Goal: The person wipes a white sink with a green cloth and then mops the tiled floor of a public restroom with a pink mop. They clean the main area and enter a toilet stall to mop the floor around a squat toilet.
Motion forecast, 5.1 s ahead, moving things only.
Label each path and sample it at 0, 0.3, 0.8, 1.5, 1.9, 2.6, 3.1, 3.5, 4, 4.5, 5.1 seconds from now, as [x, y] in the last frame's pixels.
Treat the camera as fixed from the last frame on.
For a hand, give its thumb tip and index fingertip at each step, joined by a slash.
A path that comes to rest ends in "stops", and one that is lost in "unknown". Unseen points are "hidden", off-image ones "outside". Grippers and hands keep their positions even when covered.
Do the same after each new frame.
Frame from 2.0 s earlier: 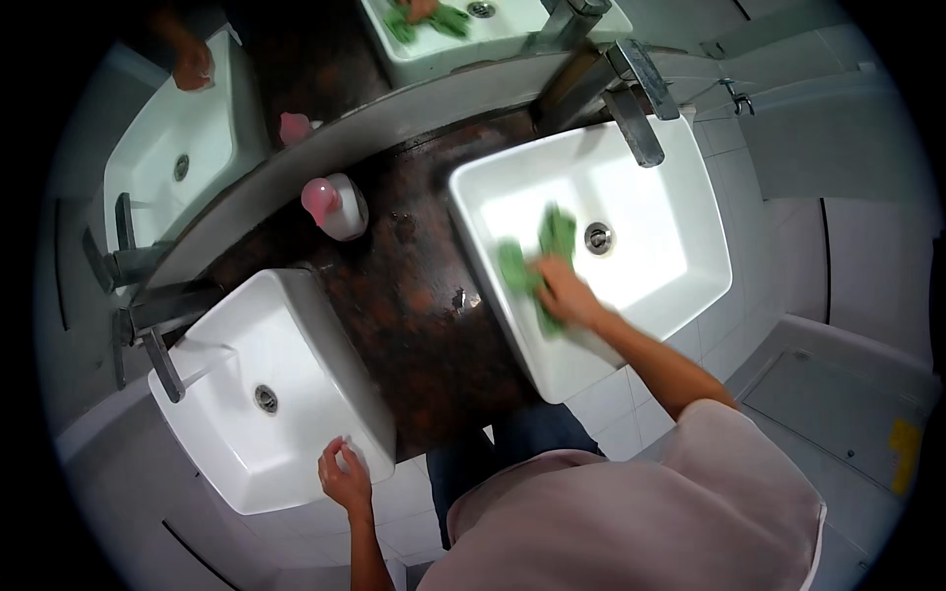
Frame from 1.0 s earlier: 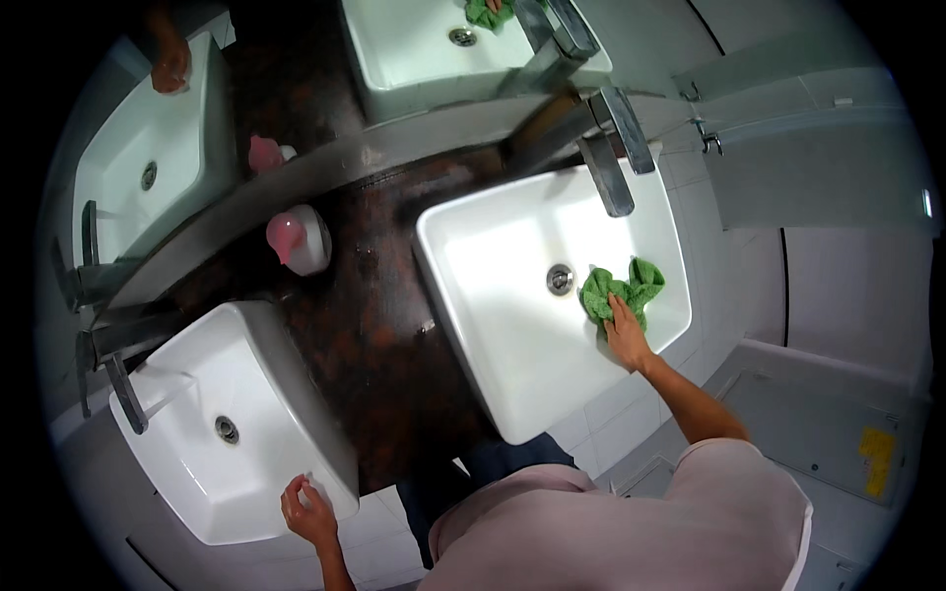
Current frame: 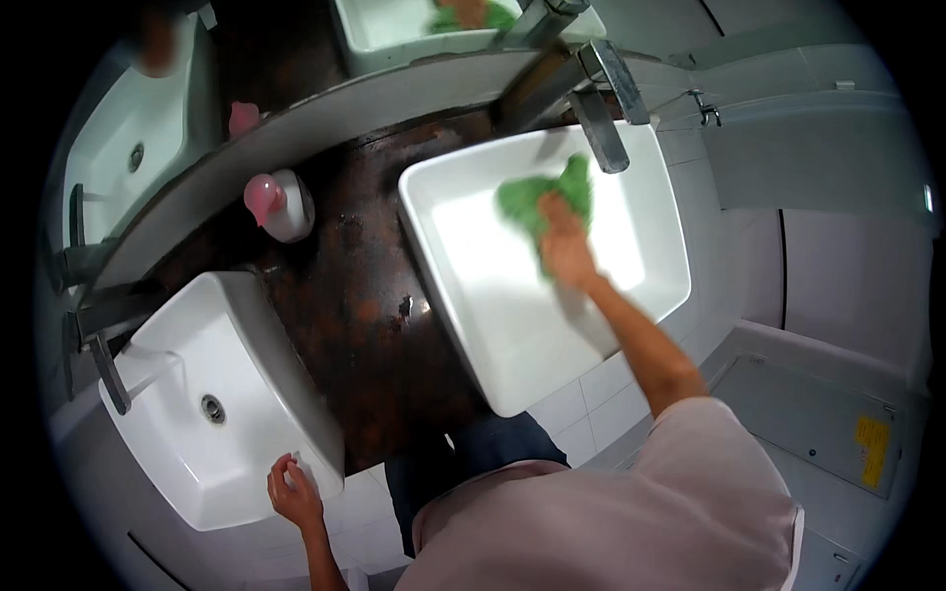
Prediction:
green cloth: [538, 199] [617, 208] [515, 342] [609, 188] [591, 201] [409, 371] [176, 401] [203, 319] [211, 430] [170, 350] [263, 339]
left hand: [289, 466]/[288, 460] [287, 467]/[284, 460] [290, 462]/[288, 456] [291, 467]/[289, 462] [307, 484]/[319, 475] outside [184, 497]/[169, 497] [180, 462]/[180, 459] stops
right hand: [545, 235]/[545, 201] [629, 246]/[623, 218] [528, 392]/[523, 383] [620, 217]/[620, 198] [564, 199]/[565, 193] [403, 388]/[395, 344] [215, 434]/[198, 433] [238, 345]/[215, 332] [235, 463]/[229, 454] [198, 368]/[182, 360] [287, 370]/[289, 344]

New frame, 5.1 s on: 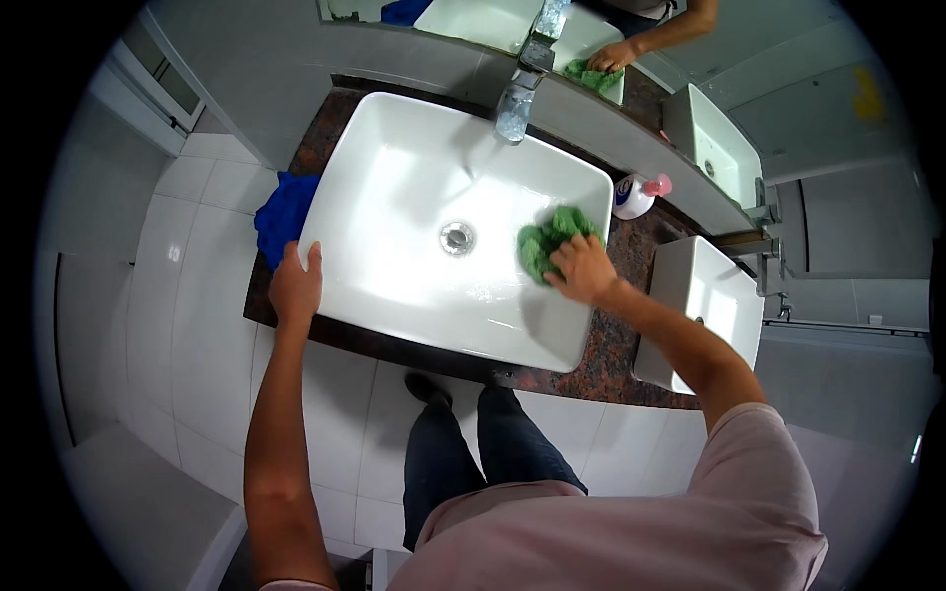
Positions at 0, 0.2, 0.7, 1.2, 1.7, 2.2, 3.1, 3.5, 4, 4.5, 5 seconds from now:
green cloth: [550, 241] [552, 287] [570, 213] [471, 301] [388, 173] [514, 224] [445, 195] [481, 203] [474, 205] [468, 206] [465, 208]
left hand: [316, 245]/[301, 247] [320, 246]/[305, 246] [321, 244]/[307, 247] [323, 249]/[309, 251] [320, 250]/[307, 255] [319, 246]/[307, 253] [431, 231]/[409, 188] [482, 195]/[468, 179] [471, 188]/[454, 182] [459, 178]/[446, 176] [453, 184]/[459, 191]
right hand: [553, 273]/[563, 260] [547, 321]/[561, 317] [565, 247]/[574, 227] [469, 318]/[466, 321] [372, 222]/[375, 195] [507, 264]/[509, 231] [465, 210]/[467, 173] [504, 177]/[483, 182] [502, 192]/[514, 183] [497, 189]/[506, 186] [473, 203]/[480, 192]

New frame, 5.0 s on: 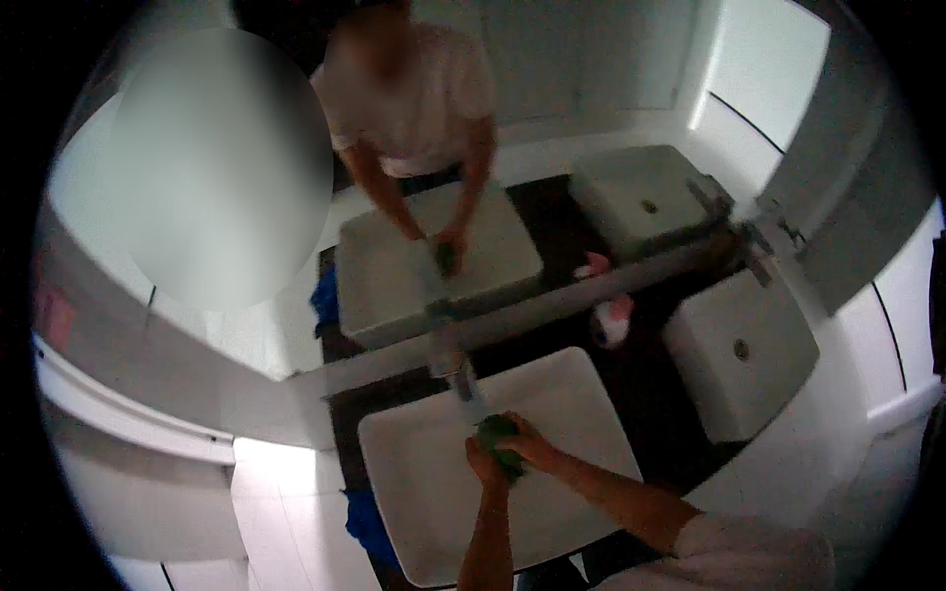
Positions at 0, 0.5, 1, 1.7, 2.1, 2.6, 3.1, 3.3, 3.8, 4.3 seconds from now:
green cloth: [500, 443] [489, 451] [476, 472] [476, 467] [505, 497] [481, 508] [480, 544] outside [511, 502] [654, 462]
left hand: [478, 432]/[487, 428] [475, 439]/[500, 430] [454, 453]/[481, 450] [478, 462]/[505, 455] [483, 490]/[518, 479] [524, 506]/[515, 511] [466, 546]/[506, 536] outside [532, 510]/[516, 508] [631, 447]/[614, 427]
right hand: [502, 442]/[501, 425] [482, 441]/[488, 419] [443, 407]/[437, 373] [458, 451]/[451, 429] [487, 468]/[462, 450] [461, 487]/[456, 481] [507, 546]/[453, 530] [404, 556]/[422, 579] [498, 477]/[505, 474] [689, 476]/[686, 429]

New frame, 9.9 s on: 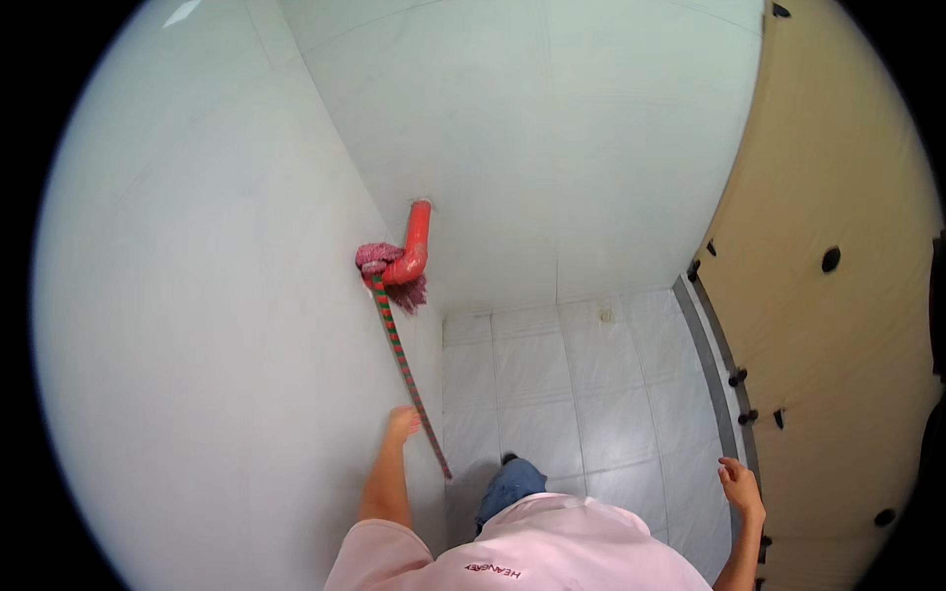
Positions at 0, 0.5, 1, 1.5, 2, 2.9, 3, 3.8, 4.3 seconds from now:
pink mop with striped handle: [390, 328] [371, 335] [360, 298] [420, 283] [472, 288] [612, 314] [629, 300] [722, 251] [775, 273]
wooden stall door: [806, 222] [806, 222] [806, 222] [797, 242] [760, 210] [715, 88] stops
left hand: [418, 410]/[418, 409] [390, 335]/[382, 335] [402, 344]/[408, 352] [461, 319]/[475, 318] [518, 334]/[521, 331] [615, 305]/[620, 310] [635, 291]/[640, 297] [720, 224]/[723, 227] [780, 264]/[778, 263]
right hand: [726, 476]/[727, 467] [736, 369]/[737, 370] [824, 267]/[821, 267] [863, 261]/[862, 265] [830, 236]/[834, 244] [801, 297]/[801, 299] [814, 295]/[814, 297] [852, 187]/[864, 189] [847, 198]/[855, 202]

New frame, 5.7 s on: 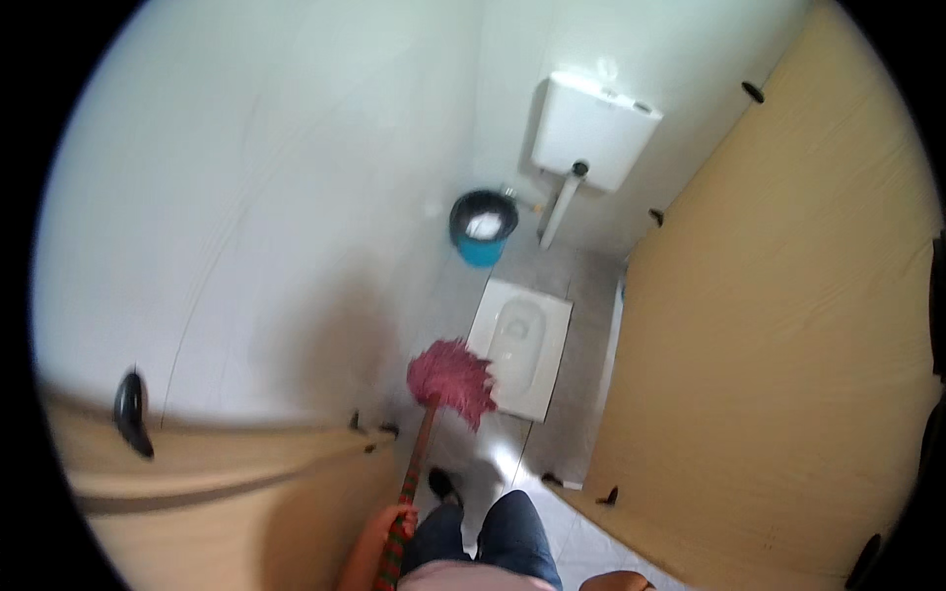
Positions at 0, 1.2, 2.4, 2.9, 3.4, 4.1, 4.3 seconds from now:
pink mop with striped handle: [423, 436] [540, 249] [467, 271] [543, 306] [498, 374] [512, 252] [473, 282]
left hand: [417, 511]/[408, 514] [535, 271]/[535, 274] [443, 295]/[447, 299] [534, 328]/[527, 331] [468, 404]/[459, 405] [503, 270]/[498, 274] [447, 316]/[439, 321]
right hand: outside [601, 110]/[608, 99] [597, 106]/[608, 98] unknown

